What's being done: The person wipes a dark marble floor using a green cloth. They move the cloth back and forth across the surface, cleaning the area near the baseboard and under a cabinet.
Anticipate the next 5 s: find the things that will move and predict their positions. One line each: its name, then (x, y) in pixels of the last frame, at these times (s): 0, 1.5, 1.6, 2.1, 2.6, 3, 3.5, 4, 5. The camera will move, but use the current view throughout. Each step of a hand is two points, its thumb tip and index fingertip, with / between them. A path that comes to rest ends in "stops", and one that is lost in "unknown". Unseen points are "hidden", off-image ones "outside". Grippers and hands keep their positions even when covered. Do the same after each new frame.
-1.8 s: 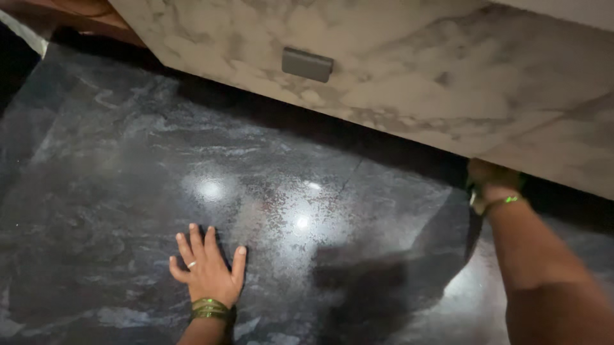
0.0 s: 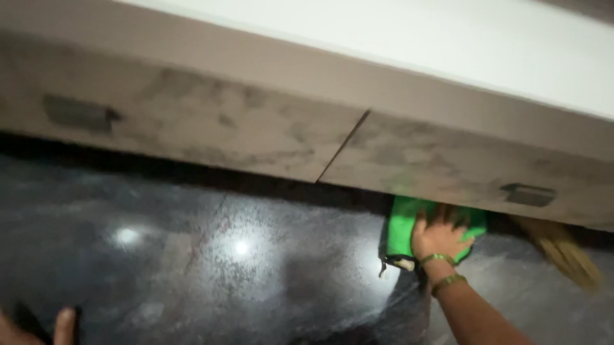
green cloth with black trim: (432, 230) (395, 291) (396, 264) (295, 234) (103, 235) (71, 206) (159, 201) (380, 231) outside
left hand: (66, 271)/(26, 281) (333, 262)/(297, 244) (334, 264)/(296, 246) (287, 302)/(256, 284) (224, 293)/(201, 270) (59, 191)/(34, 181) (160, 189)/(134, 172) (388, 209)/(364, 183) outside/(303, 343)
right hand: (419, 216)/(443, 204) (363, 274)/(401, 256) (360, 241)/(396, 227) (258, 264)/(258, 212) (65, 289)/(48, 236) (39, 194)/(29, 158) (136, 186)/(144, 145) (360, 192)/(373, 166) outside/(322, 315)

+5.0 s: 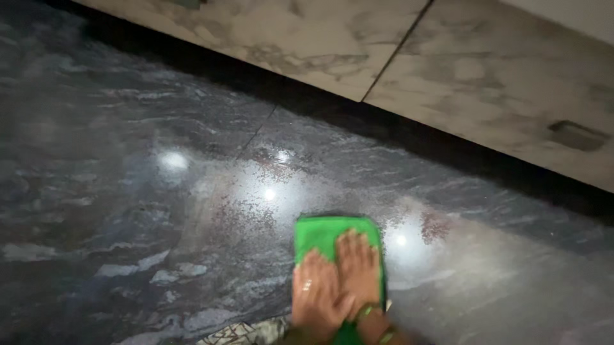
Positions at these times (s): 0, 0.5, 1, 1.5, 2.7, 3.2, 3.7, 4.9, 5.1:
green cloth with black trim: (340, 273) (324, 135) (266, 267) (218, 127) (141, 147) (71, 240) (94, 262) (141, 288) (152, 291)
left hand: (354, 289)/(326, 256) (333, 133)/(312, 115) (280, 287)/(247, 260) (214, 123)/(187, 101) (187, 313)/(142, 306) (184, 306)/(137, 297) (154, 298)/(79, 306) (143, 288)/(110, 272) (159, 297)/(125, 279)
right hand: (344, 276)/(345, 242) (310, 120)/(320, 95) (256, 260)/(253, 228) (202, 118)/(201, 84) (83, 176)/(94, 132) (75, 296)/(38, 285) (118, 314)/(74, 309) (142, 291)/(126, 258) (160, 301)/(147, 265)

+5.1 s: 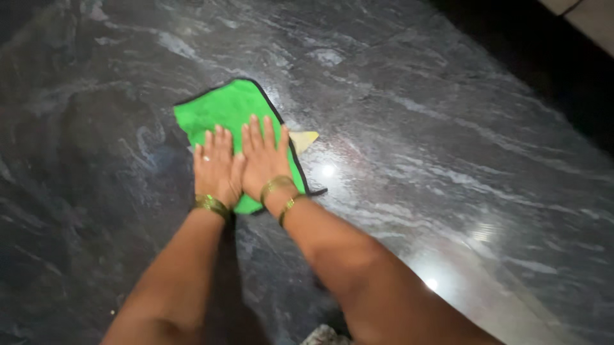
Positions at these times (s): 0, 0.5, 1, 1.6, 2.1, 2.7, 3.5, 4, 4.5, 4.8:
green cloth with black trim: (242, 144) (463, 322) (299, 223) (520, 239) (485, 277) outside (529, 148) outside outside outside
left hand: (248, 147)/(230, 119) outside/(465, 303) (296, 238)/(282, 207) (533, 259)/(527, 213) (436, 284)/(417, 247) (422, 271)/(390, 235) (401, 261)/(373, 226) unknown
right hand: (242, 157)/(246, 123) (458, 342)/(480, 308) (285, 249)/(279, 211) (505, 248)/(537, 220) (430, 286)/(444, 246) (593, 229)/outside (498, 145)/(512, 113) outside (555, 274)/(581, 245) (578, 194)/(595, 165)

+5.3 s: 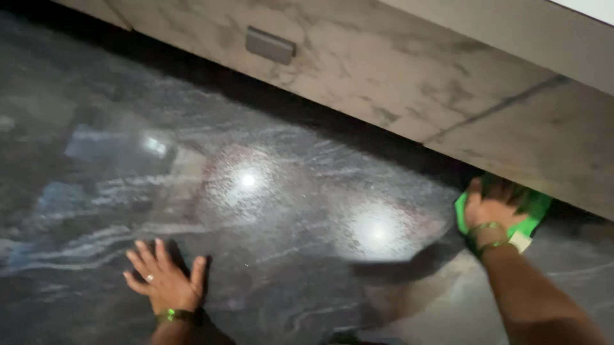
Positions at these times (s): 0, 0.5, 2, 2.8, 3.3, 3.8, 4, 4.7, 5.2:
green cloth with black trim: (501, 211) (489, 197) (424, 214) (435, 243) (495, 182) (560, 220) (558, 221) (526, 291) (564, 206)
left hand: (201, 256)/(156, 240) (278, 248)/(249, 230) (442, 239)/(404, 209) (422, 288)/(403, 253) (427, 289)/(417, 255) (434, 293)/(416, 249) (430, 289)/(415, 247) (430, 279)/(406, 255) (417, 305)/(390, 266)
right hand: (467, 180)/(493, 166) (436, 181)/(463, 161) (400, 210)/(409, 174) (416, 252)/(414, 222) (478, 161)/(484, 134) (536, 212)/(552, 180) (532, 205)/(554, 177) (496, 298)/(493, 260) (525, 187)/(548, 152)

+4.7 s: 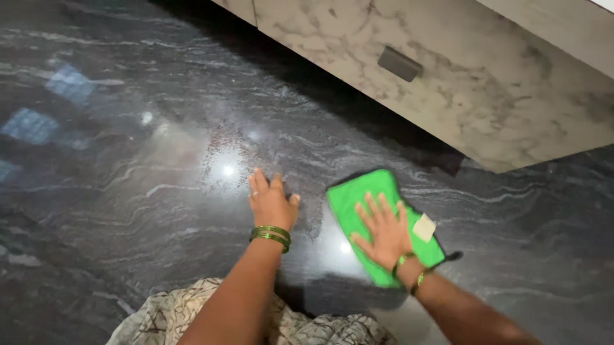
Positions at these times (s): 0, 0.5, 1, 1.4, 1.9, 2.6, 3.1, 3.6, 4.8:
green cloth with black trim: (382, 228) (428, 156) (373, 224) (369, 220) (311, 172) (347, 114) (175, 215) (272, 87) (61, 115)
left hand: (295, 199)/(276, 173) (278, 221)/(263, 183) (274, 205)/(260, 182) (253, 193)/(243, 181) (236, 183)/(221, 171) (140, 265)/(96, 229) (143, 260)/(82, 231) (154, 280)/(99, 248) (166, 284)/(109, 260)
right hand: (356, 232)/(361, 197) (395, 132)/(422, 107) (342, 234)/(346, 197) (340, 222)/(350, 188) (282, 182)/(284, 144) (317, 100)/(343, 83) (151, 250)/(133, 215) (241, 73)/(273, 54) outside

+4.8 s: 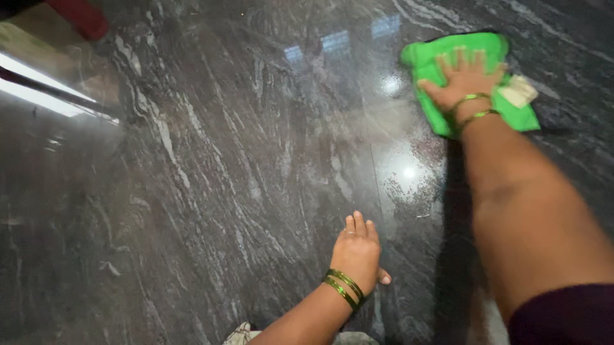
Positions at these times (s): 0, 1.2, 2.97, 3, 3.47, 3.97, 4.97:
green cloth with black trim: (466, 84) outside (500, 342) (500, 343) (409, 308) (396, 330) outside
left hand: (386, 284)/(367, 220) (376, 270)/(366, 248) (301, 185)/(286, 160) (302, 186)/(286, 161) (304, 204)/(290, 175) (298, 197)/(288, 167) outside
right hand: (405, 79)/(430, 41) outside (433, 321)/(439, 297) (433, 321)/(439, 297) (383, 300)/(394, 277) (353, 320)/(384, 290) outside

